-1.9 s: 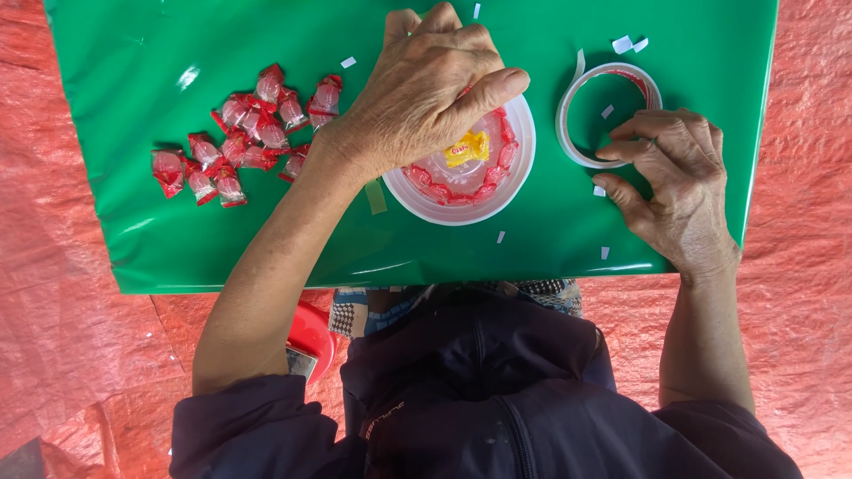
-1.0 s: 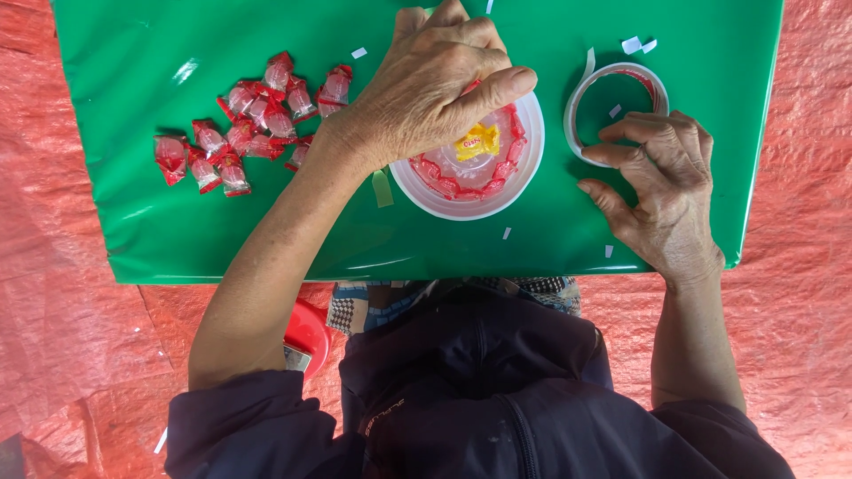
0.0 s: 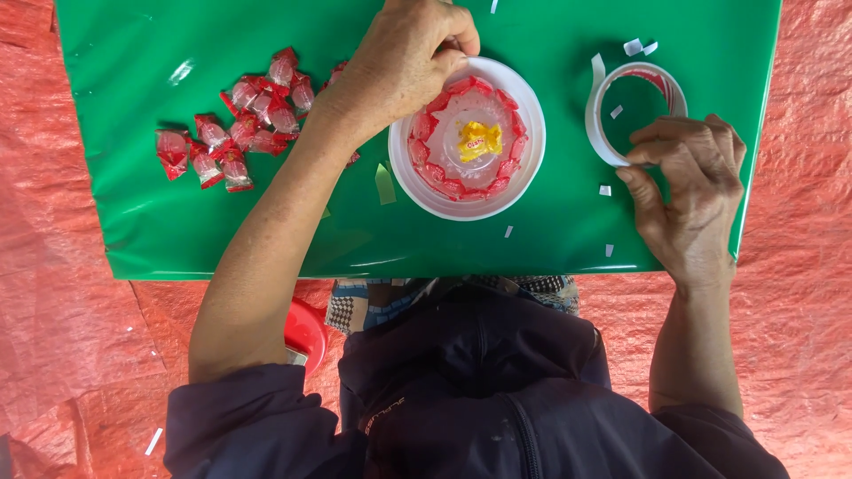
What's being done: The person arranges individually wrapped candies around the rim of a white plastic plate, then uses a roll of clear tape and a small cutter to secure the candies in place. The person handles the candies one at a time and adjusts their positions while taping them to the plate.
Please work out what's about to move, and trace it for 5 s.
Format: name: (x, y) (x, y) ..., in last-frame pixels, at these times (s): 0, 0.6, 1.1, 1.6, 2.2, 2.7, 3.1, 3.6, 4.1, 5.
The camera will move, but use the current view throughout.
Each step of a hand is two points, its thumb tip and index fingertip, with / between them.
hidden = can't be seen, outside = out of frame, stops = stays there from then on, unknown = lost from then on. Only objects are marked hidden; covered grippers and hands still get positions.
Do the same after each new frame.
white plastic plate with candy decoration: (467, 138) (487, 131) stops
roll of white tape: (636, 116) (654, 208) (657, 224) (611, 295) (578, 283) (604, 272) (642, 240) (675, 223) (666, 112) (623, 68)
left hand: (469, 51)/(468, 62) (445, 51)/(445, 56) (469, 52)/(500, 51) (542, 274)/(522, 279) (455, 252)/(445, 269) (439, 246)/(425, 261) (466, 200)/(463, 202) (490, 143)/(428, 169) (491, 58)/(496, 52) (449, 63)/(446, 69)
right hand: (620, 165)/(631, 161) (684, 263)/(685, 246) (708, 278)/(704, 266) (675, 344)/(651, 334) (587, 338)/(582, 288) (584, 300)/(583, 283) (635, 242)/(641, 204) (674, 196)/(655, 167) (641, 83)/(630, 47) (575, 40)/(563, 34)

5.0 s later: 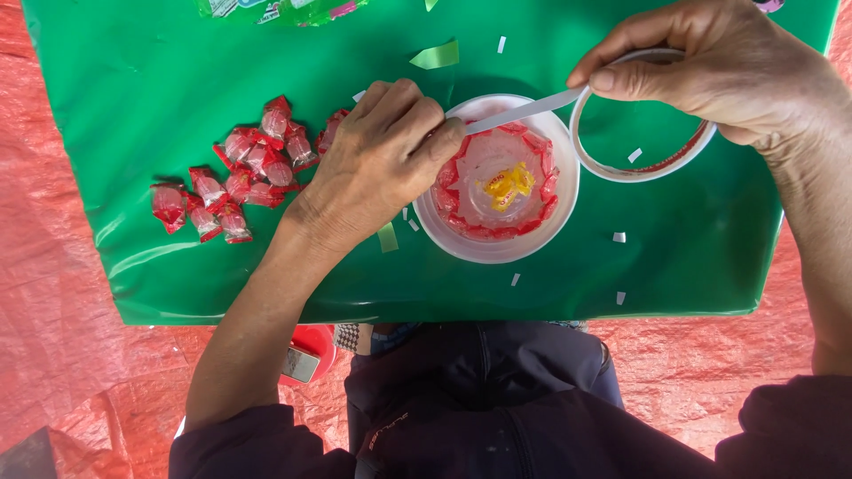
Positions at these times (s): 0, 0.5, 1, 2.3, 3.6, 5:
roll of white tape: (643, 116) (637, 118) (639, 121) (642, 145) (637, 182) (623, 209)
left hand: (451, 116)/(446, 129) (439, 124)/(462, 114) (435, 140)/(453, 126) (420, 119)/(491, 78) (460, 121)/(525, 116) (451, 154)/(492, 131)
right hand: (590, 88)/(578, 77) (581, 87)/(572, 79) (584, 93)/(575, 85) (585, 114)/(565, 114) (583, 155)/(560, 152) (603, 167)/(559, 156)

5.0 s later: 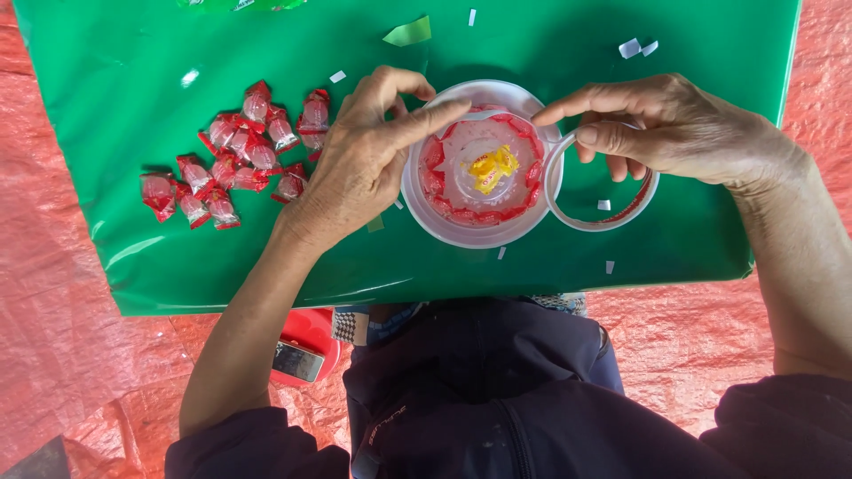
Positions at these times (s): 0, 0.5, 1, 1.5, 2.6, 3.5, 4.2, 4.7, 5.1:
white plastic plate with candy decoration: (481, 164) (484, 166) (475, 146) (480, 131) stops
roll of white tape: (602, 176) (601, 181) (580, 216) (546, 233) (542, 235) (528, 242) stops
left hand: (426, 129)/(462, 100) (423, 157)/(405, 76) (434, 172)/(379, 83) (416, 135)/(372, 54) (456, 202)/(411, 114) (440, 170)/(425, 119) (413, 133)/(422, 119) (414, 120)/(428, 122) (407, 116)/(424, 121)
right hand: (578, 133)/(537, 128) (576, 140)/(546, 137) (567, 174)/(562, 166) (547, 202)/(539, 179) (551, 201)/(557, 172) (539, 211)/(545, 192) (541, 207)/(544, 189) (543, 205)/(547, 187) (551, 198)/(557, 183)

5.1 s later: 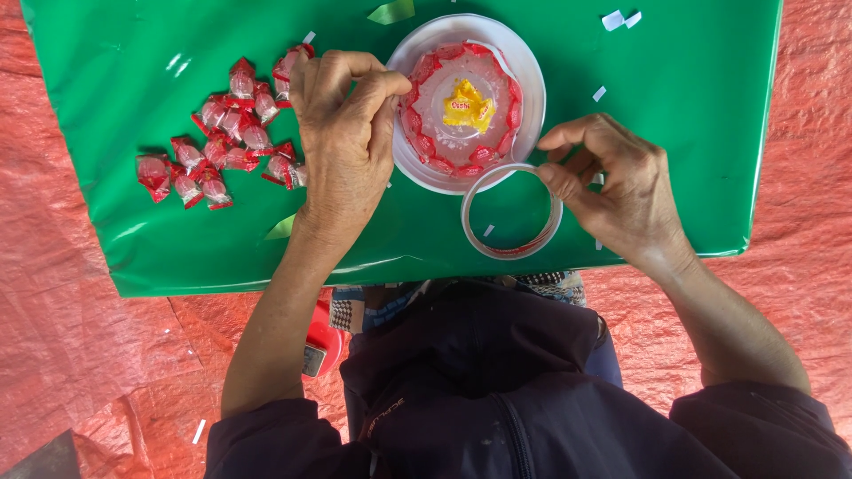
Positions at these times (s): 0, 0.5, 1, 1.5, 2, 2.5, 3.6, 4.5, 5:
roll of white tape: (511, 212) (512, 210) (512, 210) (509, 214) (506, 212) (508, 212) (508, 221) (510, 231) (503, 234)
small pink-handled snips: hidden hidden hidden (556, 160) (516, 158) (516, 158) (525, 163) (551, 167) (521, 175)
left hand: (392, 87)/(407, 89) (389, 132)/(379, 111) (487, 222)/(449, 192) (485, 220)/(465, 200) (486, 220)/(465, 202) (486, 221)/(466, 201) (473, 221)/(468, 185) (466, 222)/(472, 190) (464, 230)/(469, 195)

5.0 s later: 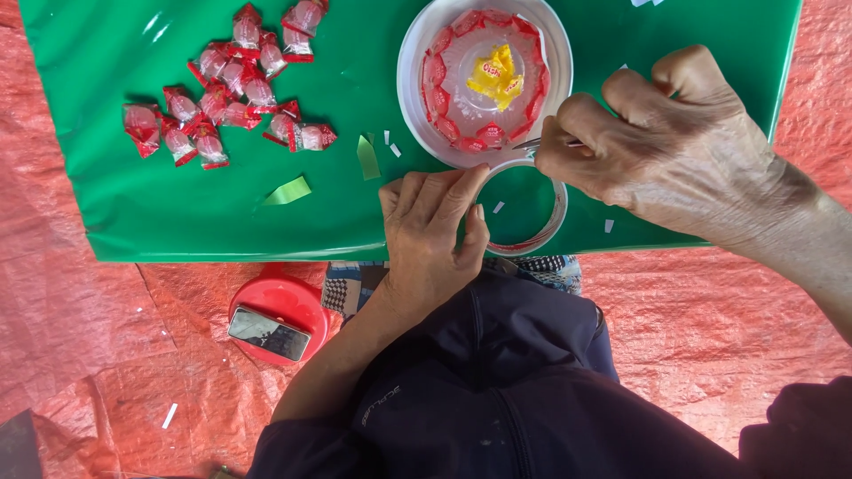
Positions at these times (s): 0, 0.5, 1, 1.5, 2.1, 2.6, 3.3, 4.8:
white plastic plate with candy decoration: (486, 81) (486, 81) (487, 79) (487, 74) (492, 61) (493, 54) (493, 51) (494, 47)
roll of white tape: (518, 208) (517, 210) (514, 218) (520, 227) stops
small pink-handled snips: (546, 142) (541, 146) (573, 151) (586, 157) (671, 102) (719, 120) stops
left hand: (475, 203)/(485, 164) (474, 204)/(485, 166) (479, 201)/(492, 169) (477, 181)/(476, 161) (470, 147)/(464, 109) (513, 150)/(455, 92) (493, 110)/(456, 72) (447, 86)/(442, 65)
right hand: (608, 108)/(587, 141) (610, 109)/(598, 163) (596, 126)/(592, 145) (616, 138)/(594, 149) (629, 113)/(672, 88) (581, 101)/(594, 16) (570, 78)/(571, 17) (588, 20)/outside

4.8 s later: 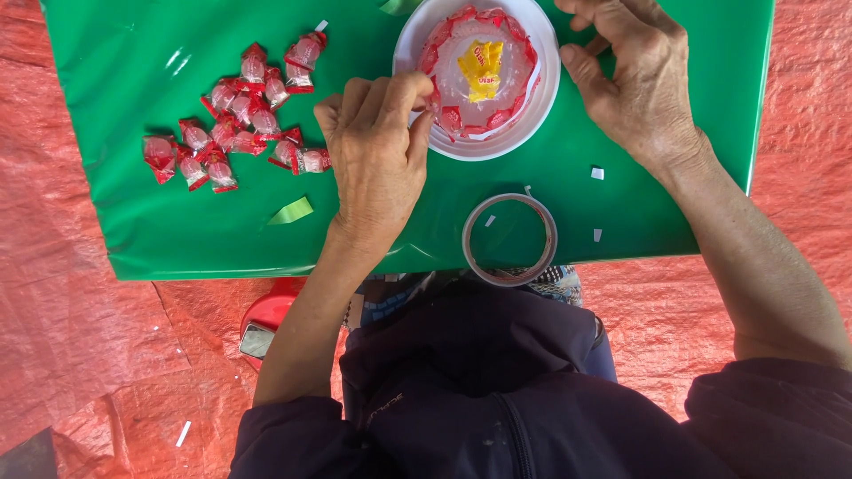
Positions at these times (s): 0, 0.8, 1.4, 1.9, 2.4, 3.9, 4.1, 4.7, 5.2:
left hand: (435, 111)/(427, 93) (409, 112)/(421, 71) (443, 128)/(446, 90) (448, 129)/(451, 96) (412, 125)/(433, 94) (477, 147)/(422, 64) (474, 141)/(415, 61) (489, 137)/(420, 50) (492, 133)/(422, 48)
right hand: (565, 46)/(564, 8) (556, 49)/(559, 18) (537, 57)/(548, 25) (541, 60)/(546, 23) (538, 59)/(546, 24) (513, 127)/(531, 43) (516, 128)/(532, 44) (519, 101)/(530, 59) (532, 73)/(542, 59)

